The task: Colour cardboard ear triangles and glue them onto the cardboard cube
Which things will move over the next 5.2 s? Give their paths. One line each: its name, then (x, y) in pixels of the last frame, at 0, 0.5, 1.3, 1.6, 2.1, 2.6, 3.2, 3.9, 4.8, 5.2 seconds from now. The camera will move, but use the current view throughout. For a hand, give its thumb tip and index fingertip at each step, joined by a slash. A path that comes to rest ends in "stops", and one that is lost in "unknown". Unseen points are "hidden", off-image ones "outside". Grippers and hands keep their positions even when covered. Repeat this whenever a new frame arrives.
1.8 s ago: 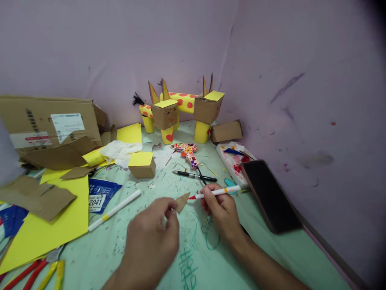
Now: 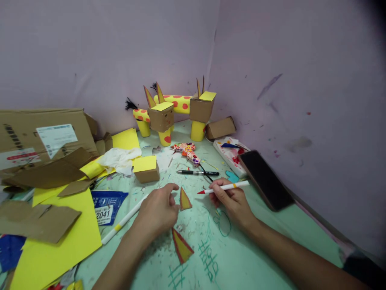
white marker with red tip: (224, 188) (221, 192) (208, 189) (208, 190) (209, 191) (210, 190) (210, 192) (212, 189) (220, 225) (221, 216)
left hand: (175, 206)/(179, 191) (174, 209)/(184, 204) (172, 221)/(182, 205) (172, 222)/(182, 204) (173, 221)/(182, 204) (173, 221)/(182, 205) (174, 219)/(183, 205) (177, 214)/(185, 208) (163, 184)/(175, 184) (176, 190)/(190, 188)
right hand: (212, 184)/(210, 191) (207, 191)/(204, 197) (197, 188)/(195, 195) (198, 188)/(195, 195) (198, 191)/(197, 198) (199, 190)/(198, 199) (198, 193)/(198, 203) (201, 187)/(201, 197) (201, 225)/(193, 227) (202, 217)/(195, 218)

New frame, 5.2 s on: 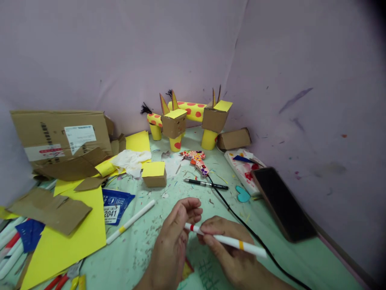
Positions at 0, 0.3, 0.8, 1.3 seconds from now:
white marker with red tip: (228, 241) (233, 237) (220, 173) hidden
left hand: (182, 203)/(197, 203) (189, 209)/(204, 204) (131, 184)/(132, 180) (75, 179)/(81, 180)
right hand: (207, 237)/(200, 237) (209, 235)/(202, 239) (231, 176)/(210, 168) (206, 171)/(207, 169)

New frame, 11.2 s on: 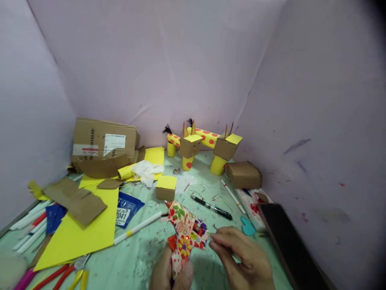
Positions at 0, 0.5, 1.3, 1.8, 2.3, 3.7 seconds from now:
floral hot glue gun: hidden hidden (242, 219) (235, 225) (236, 225) (225, 225)
translucent glue stick: hidden hidden (316, 279) (311, 263) (317, 271) (309, 276)
small cardboard cube with yellow top: (166, 188) (166, 188) (166, 188) (166, 188) (177, 216) (175, 213)

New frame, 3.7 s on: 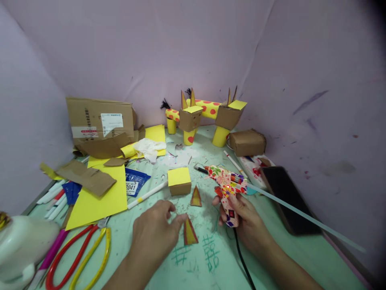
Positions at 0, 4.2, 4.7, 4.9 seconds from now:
left hand: (180, 214)/(174, 214) (175, 193)/(173, 174) stops

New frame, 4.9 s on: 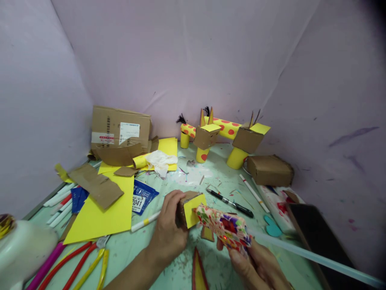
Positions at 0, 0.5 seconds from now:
left hand: (188, 217)/(185, 196) (186, 221)/(176, 189)

